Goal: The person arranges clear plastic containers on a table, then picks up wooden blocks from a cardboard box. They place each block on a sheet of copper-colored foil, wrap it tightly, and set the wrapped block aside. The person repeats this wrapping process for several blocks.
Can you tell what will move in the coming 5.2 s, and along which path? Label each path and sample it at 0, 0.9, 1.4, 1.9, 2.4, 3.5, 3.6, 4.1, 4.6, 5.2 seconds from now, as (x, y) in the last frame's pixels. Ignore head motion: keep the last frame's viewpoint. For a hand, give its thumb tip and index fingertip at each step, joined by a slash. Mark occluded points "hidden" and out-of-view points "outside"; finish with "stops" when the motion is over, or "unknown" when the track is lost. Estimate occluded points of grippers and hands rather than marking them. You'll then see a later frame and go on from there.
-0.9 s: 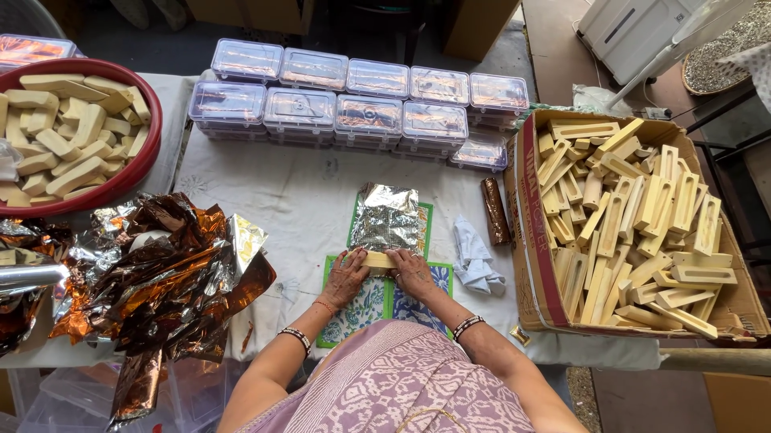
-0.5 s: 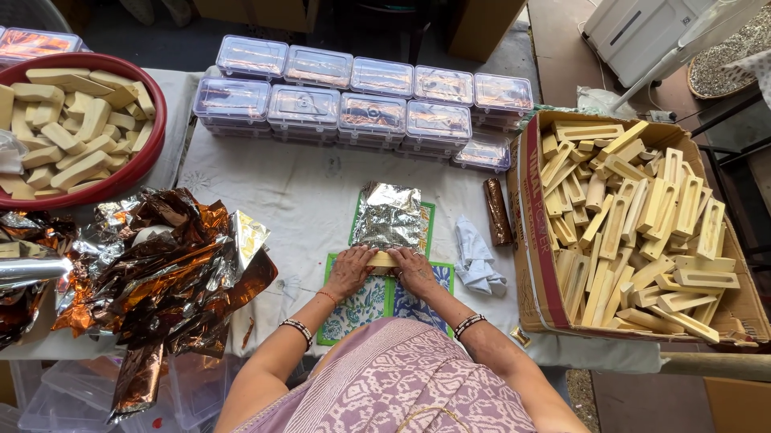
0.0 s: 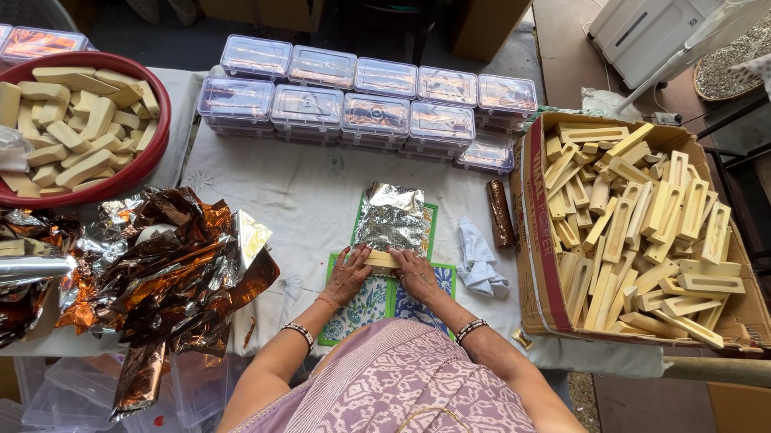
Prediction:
pale wooden block: (381, 260) (382, 258) (384, 254) (380, 246) (380, 247) (388, 248) (388, 247) (383, 241) (383, 241) hidden
left hand: (364, 271)/(368, 268) (370, 272)/(371, 267) (374, 261)/(375, 253) (364, 252)/(361, 243) (362, 245)/(359, 239) (385, 250)/(384, 242) (373, 255)/(381, 242) (371, 239)/(375, 236) (368, 233)/(370, 217) (371, 244)/(376, 233)
right hand: (396, 271)/(390, 247) (387, 284)/(386, 254) (397, 273)/(391, 247) (397, 254)/(396, 241) (401, 249)/(396, 244) (396, 255)/(395, 241) (396, 255)/(395, 241) (397, 245)/(394, 236) (397, 240)/(397, 239) (406, 237)/(402, 237)

